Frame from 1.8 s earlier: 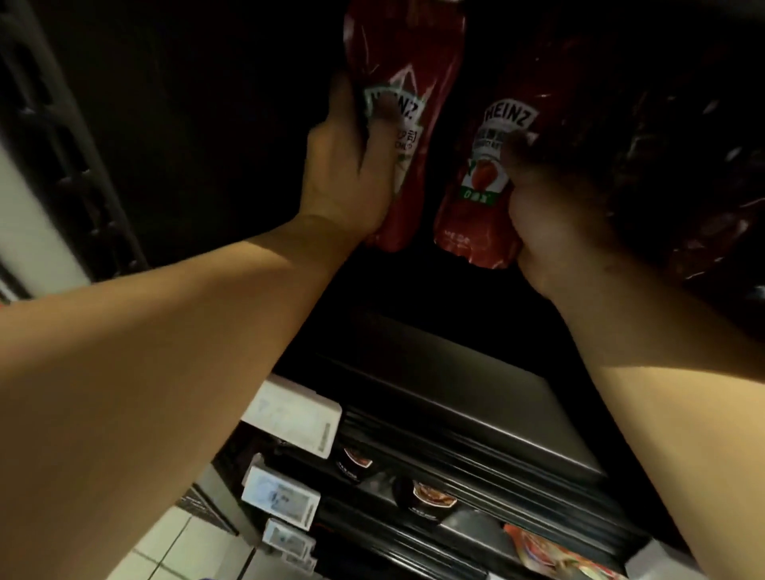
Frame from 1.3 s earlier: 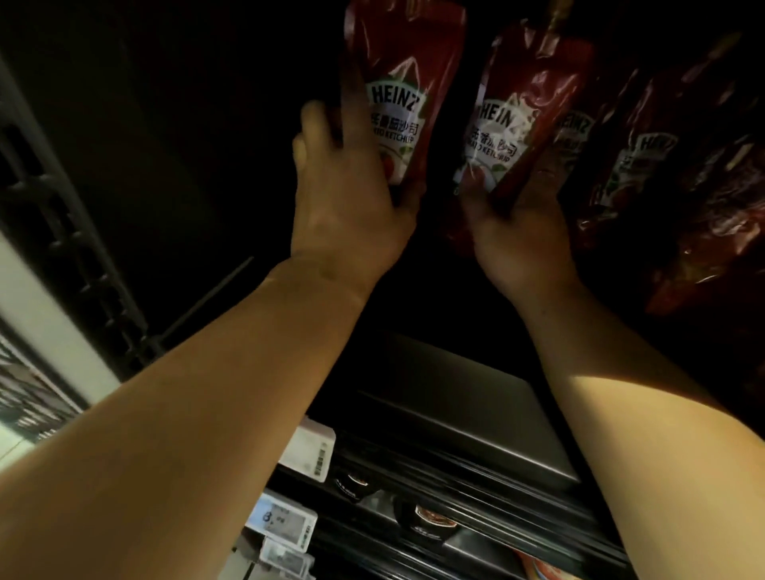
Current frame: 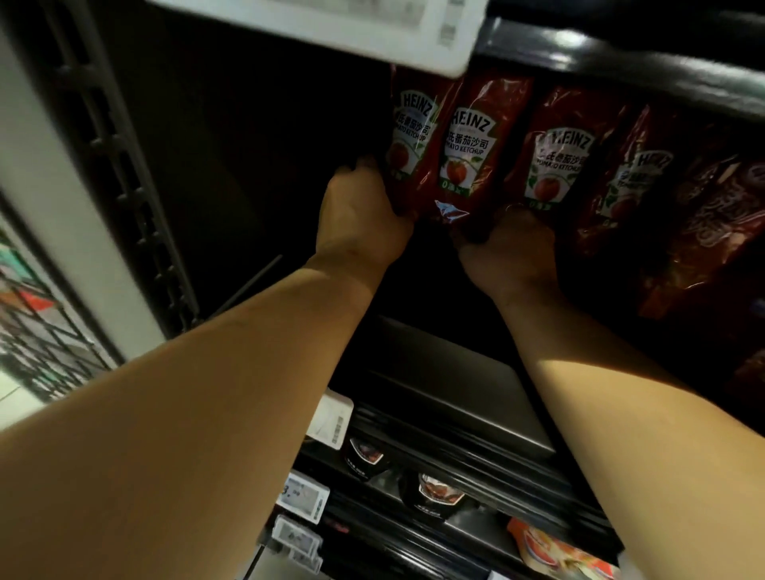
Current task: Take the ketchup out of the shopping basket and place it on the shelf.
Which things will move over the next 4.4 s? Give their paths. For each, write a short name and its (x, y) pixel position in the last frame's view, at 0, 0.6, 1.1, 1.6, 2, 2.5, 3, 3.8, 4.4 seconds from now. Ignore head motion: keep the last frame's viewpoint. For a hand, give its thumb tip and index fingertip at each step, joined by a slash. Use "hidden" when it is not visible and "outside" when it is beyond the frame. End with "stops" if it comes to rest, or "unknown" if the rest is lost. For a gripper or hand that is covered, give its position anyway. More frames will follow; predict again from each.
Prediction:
left hand: (414, 205)/(379, 163) (350, 290)/(358, 254) outside outside outside outside outside outside outside
right hand: (456, 223)/(489, 212) (576, 341)/(574, 345) outside outside outside outside outside (351, 537)/(337, 523) outside

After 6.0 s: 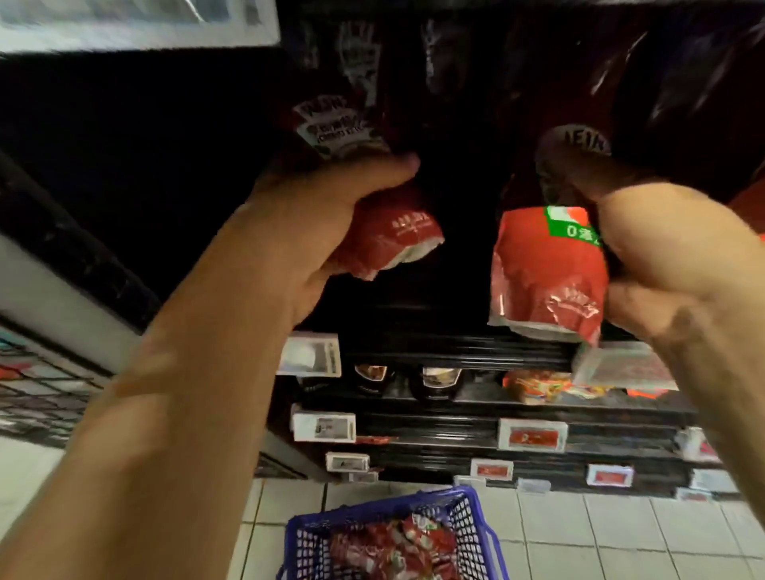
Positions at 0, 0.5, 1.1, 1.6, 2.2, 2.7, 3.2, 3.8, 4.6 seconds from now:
red Heinz ketchup pouch: (359, 167) (436, 78) (430, 72) (434, 68) (452, 65) (452, 65) (452, 65) (452, 65) hidden
red Heinz ketchup pouch: hidden (552, 177) (516, 88) (515, 66) (518, 40) (517, 49) (508, 76) (508, 76) hidden
left hand: (417, 154)/(384, 160) (454, 99)/(432, 66) (444, 134)/(395, 80) (441, 135)/(405, 89) (400, 105)/(299, 66) (386, 135)/(265, 95) (383, 133)/(269, 99) (362, 211)/(359, 188) outside

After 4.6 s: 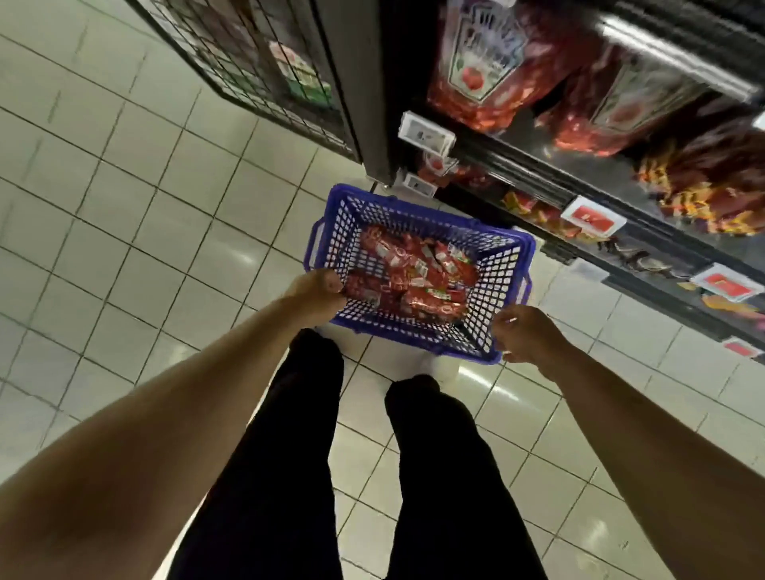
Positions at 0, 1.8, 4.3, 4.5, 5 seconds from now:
red Heinz ketchup pouch: (368, 288) (301, 196) hidden hidden hidden
red Heinz ketchup pouch: (433, 304) (416, 209) hidden hidden hidden
left hand: (343, 299)/(339, 301) (306, 261)/(320, 217) unknown
right hand: (494, 327)/(492, 330) (395, 202)/(388, 218) unknown

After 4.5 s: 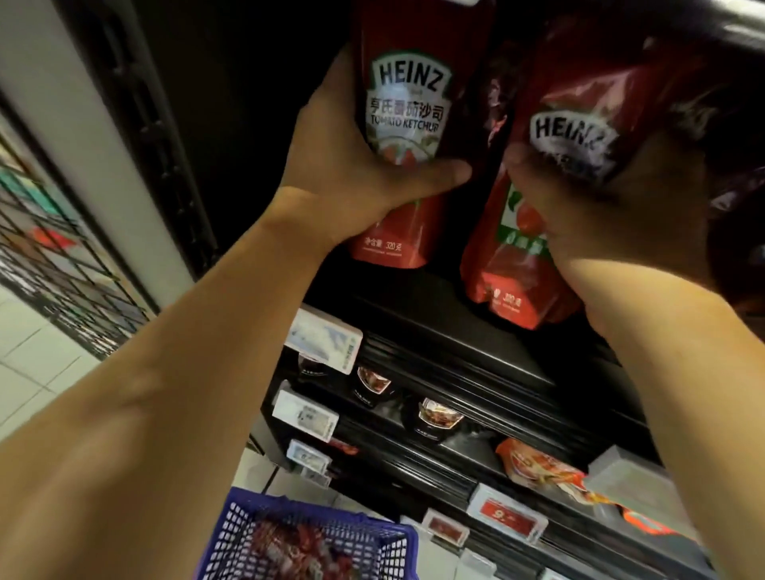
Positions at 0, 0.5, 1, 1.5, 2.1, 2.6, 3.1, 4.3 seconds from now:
red Heinz ketchup pouch: (406, 120) (420, 99) (416, 83) (405, 123) stops
red Heinz ketchup pouch: (556, 173) (542, 127) (496, 101) (486, 130) stops
red Heinz ketchup pouch: hidden hidden hidden hidden outside outside outside (239, 579)
left hand: (464, 162)/(399, 77) (394, 187)/(374, 113) (409, 188)/(372, 91) (384, 171)/(357, 132) (209, 434)/(228, 416) outside outside outside
right hand: (515, 129)/(572, 138) (487, 189)/(554, 171) (461, 184)/(504, 158) (458, 198)/(498, 196) (508, 407)/(514, 376) outside outside outside

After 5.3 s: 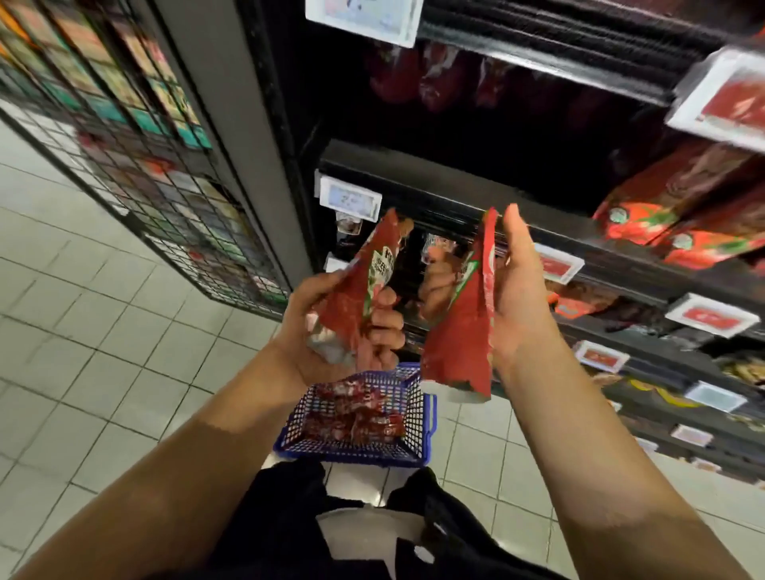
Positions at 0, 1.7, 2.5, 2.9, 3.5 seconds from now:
red Heinz ketchup pouch: (362, 287) (492, 91) (502, 74) stops
red Heinz ketchup pouch: (466, 311) (559, 111) (566, 87) stops
left hand: (361, 272)/(391, 301) (491, 65)/(488, 48) (444, 105)/(458, 106) (479, 103)/(385, 53) (449, 105)/(376, 60)
right hand: (493, 207)/(438, 251) (560, 80)/(572, 71) (550, 122)/(614, 106) (496, 120)/(595, 111) (483, 113)/(580, 114)

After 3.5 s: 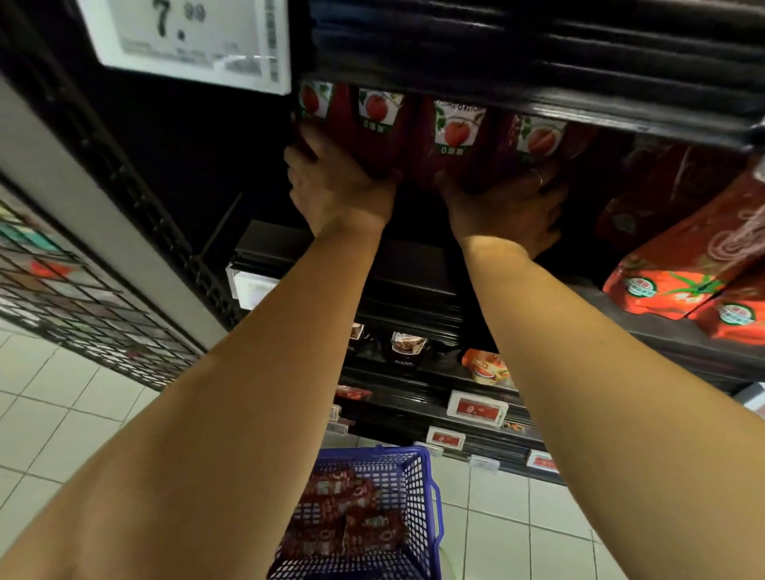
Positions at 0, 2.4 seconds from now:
right hand: (442, 171)/(559, 161) (356, 547)/(344, 539)

